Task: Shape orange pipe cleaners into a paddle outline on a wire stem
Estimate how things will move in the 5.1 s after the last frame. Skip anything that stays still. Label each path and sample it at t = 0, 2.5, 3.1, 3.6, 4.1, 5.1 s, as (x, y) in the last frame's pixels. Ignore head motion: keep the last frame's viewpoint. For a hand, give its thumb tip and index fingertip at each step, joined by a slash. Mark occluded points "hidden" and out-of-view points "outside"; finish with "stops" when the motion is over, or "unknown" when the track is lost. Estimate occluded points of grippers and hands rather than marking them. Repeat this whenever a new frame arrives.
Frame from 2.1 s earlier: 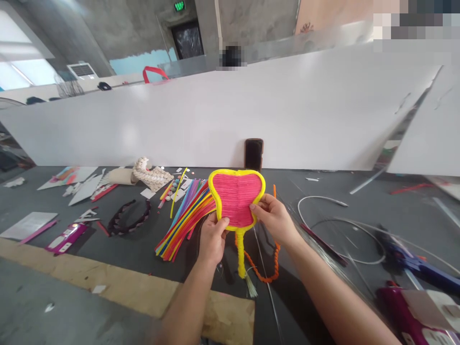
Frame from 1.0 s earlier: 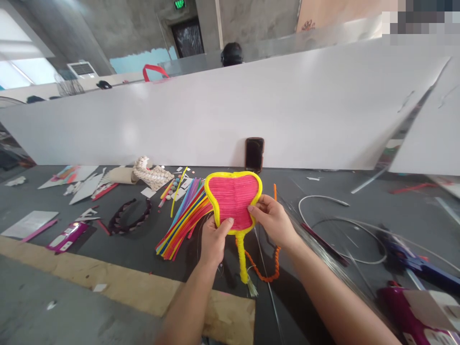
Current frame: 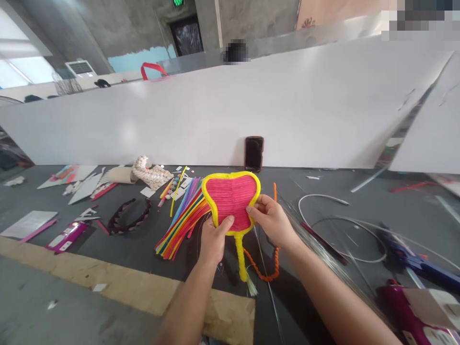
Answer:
pink and yellow paddle fan: (232, 203) (324, 159) (321, 151) (316, 142) (302, 137) (300, 129)
right hand: (248, 206)/(249, 204) (306, 157)/(306, 159) (316, 154)/(315, 156) (319, 149)/(317, 150) (309, 141)/(312, 144) (296, 144)/(316, 135)

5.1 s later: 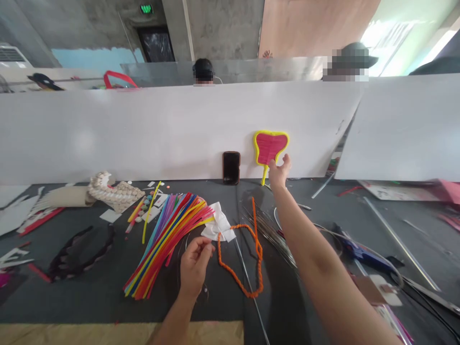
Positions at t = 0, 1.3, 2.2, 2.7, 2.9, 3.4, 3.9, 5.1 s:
orange pipe cleaner outline on wire stem: (241, 259) (263, 259) (247, 245) (252, 248) (252, 252) (238, 269) (237, 269) (224, 258)
yellow and red handled scissors: (442, 301) (442, 301) (442, 301) (442, 301) (442, 301) (442, 301) (442, 301) outside
left hand: (209, 245)/(210, 242) (270, 291)/(271, 277) (266, 289)/(265, 257) (271, 300)/(272, 266) (271, 314)/(273, 266) (267, 279)/(265, 278) (264, 277)/(261, 280) (252, 266)/(251, 265)
right hand: (269, 162)/(283, 154) (284, 253)/(280, 251) (272, 256)/(268, 255) (274, 260)/(275, 252) (276, 257)/(274, 255) (267, 272)/(261, 267) (268, 269)/(264, 266) outside

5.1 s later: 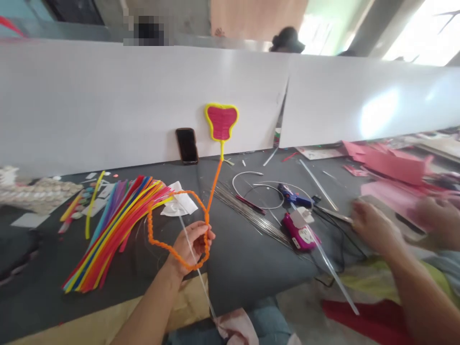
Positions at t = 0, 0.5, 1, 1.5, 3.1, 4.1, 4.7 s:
yellow and red handled scissors: (349, 220) (306, 225) (267, 229) (229, 233) (365, 180) (310, 191) (310, 191)
left hand: (209, 228)/(209, 228) (208, 227)/(209, 229) (203, 226)/(205, 226) (199, 227)/(199, 228) (204, 223)/(206, 225) (208, 225)/(209, 226) (206, 228)/(207, 233)

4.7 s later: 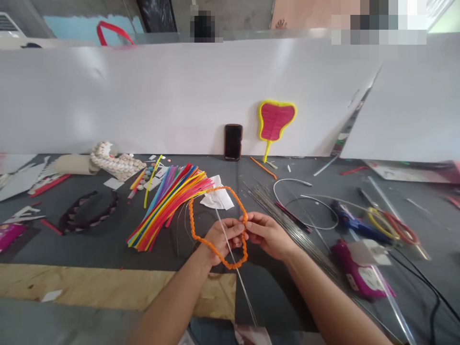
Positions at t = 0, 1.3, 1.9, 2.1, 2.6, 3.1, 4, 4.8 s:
orange pipe cleaner outline on wire stem: (219, 225) (223, 225) (222, 223) (223, 222) (222, 221) (237, 216) (247, 251) (250, 263)
left hand: (245, 226)/(243, 231) (248, 232)/(247, 238) (248, 231)/(244, 238) (247, 230)/(243, 237) (246, 227)/(242, 235) (208, 199)/(222, 200) (236, 215)/(237, 220) (236, 223)/(240, 229)
right hand: (246, 223)/(242, 222) (248, 228)/(247, 228) (248, 230)/(247, 230) (247, 230)/(248, 231) (248, 226)/(248, 228) (260, 211)/(260, 219) (260, 210)/(252, 214) (254, 216)/(247, 222)

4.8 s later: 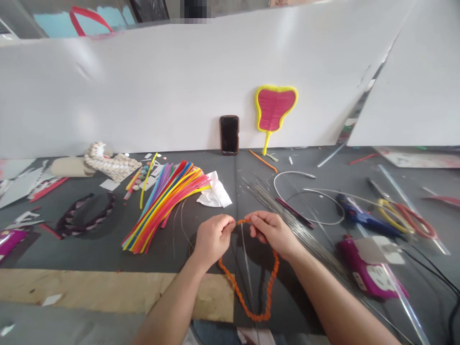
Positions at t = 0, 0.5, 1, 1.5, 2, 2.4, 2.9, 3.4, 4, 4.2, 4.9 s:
orange pipe cleaner outline on wire stem: (247, 265) (241, 249) (232, 240) (226, 233) (229, 232) (232, 226) (245, 205) (252, 207) (251, 218) (260, 230) (262, 246)
short orange pipe cleaner piece: (264, 161) (258, 161) (258, 164) (258, 187) (271, 233) (274, 233) (266, 221) (272, 221) (271, 225) (274, 226) (272, 233)
left hand: (232, 223)/(237, 228) (224, 216)/(226, 220) (218, 208)/(220, 213) (211, 204)/(210, 209) (211, 204)/(210, 210) (207, 199)/(212, 202) (247, 234)/(241, 218) (254, 241)/(246, 223) (232, 214)/(231, 216) (244, 223)/(242, 227) (243, 221)/(244, 230)
right hand: (251, 215)/(245, 220) (257, 171)/(253, 165) (262, 170)/(261, 168) (267, 191)/(259, 184) (244, 234)/(241, 220) (250, 228)/(248, 218) (263, 213)/(260, 210) (280, 201)/(275, 208) (279, 202)/(273, 202) (269, 205)/(262, 193) (248, 214)/(242, 218)

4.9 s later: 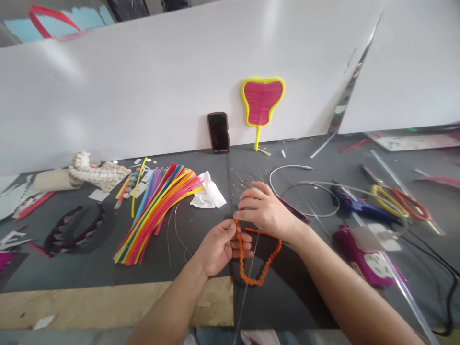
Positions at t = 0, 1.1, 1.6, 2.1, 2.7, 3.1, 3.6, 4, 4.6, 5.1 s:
orange pipe cleaner outline on wire stem: (257, 246) (237, 209) (232, 202) (226, 203) (223, 203) (225, 202) (228, 202) (230, 202) (223, 202) (228, 201)
short orange pipe cleaner piece: (266, 234) (255, 227) stops
left hand: (237, 222)/(238, 232) (213, 213)/(220, 210) (238, 230)/(239, 220) (238, 233)/(232, 225) (241, 235)/(237, 224) (244, 238)/(241, 226) (245, 238)/(244, 225) (244, 237)/(241, 225) (243, 233)/(240, 219) (243, 232)/(240, 218)
right hand: (242, 214)/(236, 219) (258, 183)/(252, 185) (266, 175)/(252, 182) (251, 197)/(247, 195) (245, 211)/(244, 204) (246, 211)/(247, 206) (250, 212)/(250, 203) (243, 208)/(250, 204) (251, 209)/(239, 207) (250, 211)/(238, 209)

